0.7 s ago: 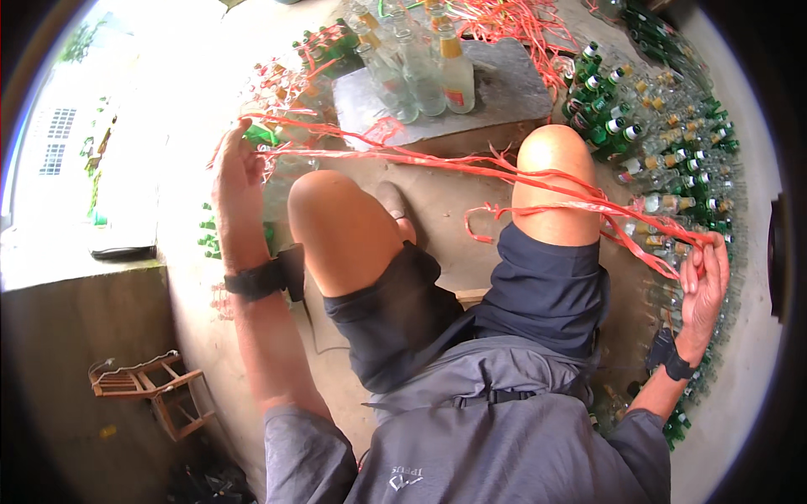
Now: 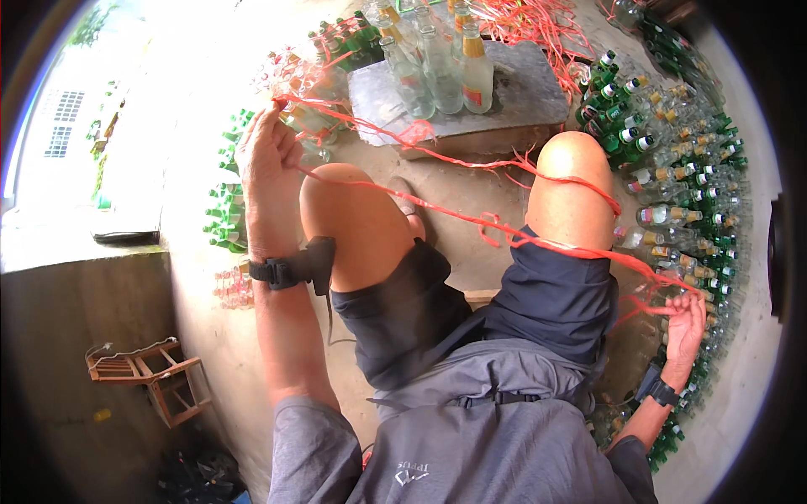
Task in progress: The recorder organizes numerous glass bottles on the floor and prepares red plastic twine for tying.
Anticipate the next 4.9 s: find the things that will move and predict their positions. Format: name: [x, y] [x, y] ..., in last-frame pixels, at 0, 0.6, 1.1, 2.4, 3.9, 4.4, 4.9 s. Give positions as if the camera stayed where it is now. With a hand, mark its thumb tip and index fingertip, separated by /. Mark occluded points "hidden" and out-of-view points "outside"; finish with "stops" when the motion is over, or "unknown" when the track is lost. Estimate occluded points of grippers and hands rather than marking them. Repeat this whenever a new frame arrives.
long red plastic twine: [485, 224] [504, 250] [511, 264] [517, 286] [520, 293] [531, 298] [556, 306]
left hand: [273, 107]/[281, 103] [249, 112]/[259, 103] [244, 107]/[252, 94] [223, 94]/[220, 119] [196, 114]/[205, 109] [200, 109]/[196, 128] [201, 104]/[202, 119]
right hand: [694, 296]/[690, 292] [705, 334]/[702, 337] [678, 348]/[675, 349] [595, 317]/[598, 297] [680, 357]/[679, 355] [683, 360]/[682, 356] [689, 337]/[689, 333]

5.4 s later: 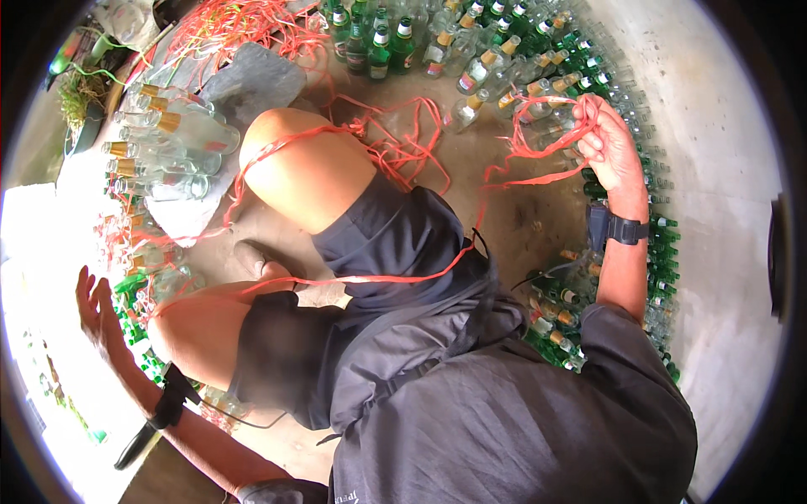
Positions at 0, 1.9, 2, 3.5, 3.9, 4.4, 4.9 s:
long red plastic twine: [372, 278] [343, 126] [336, 126] [409, 288] [401, 302] [349, 287] [324, 263]
left hand: [96, 278]/[82, 265] [264, 165]/[278, 156] [251, 166]/[262, 157] [362, 312]/[365, 304] [363, 320]/[365, 310] [330, 304]/[294, 232] [324, 294]/[325, 273]
right hand: [595, 107]/[583, 100] [429, 121]/[414, 91] [409, 126]/[393, 97] [443, 275]/[439, 274] [418, 284]/[416, 277] [387, 275]/[380, 263] [346, 260]/[340, 239]

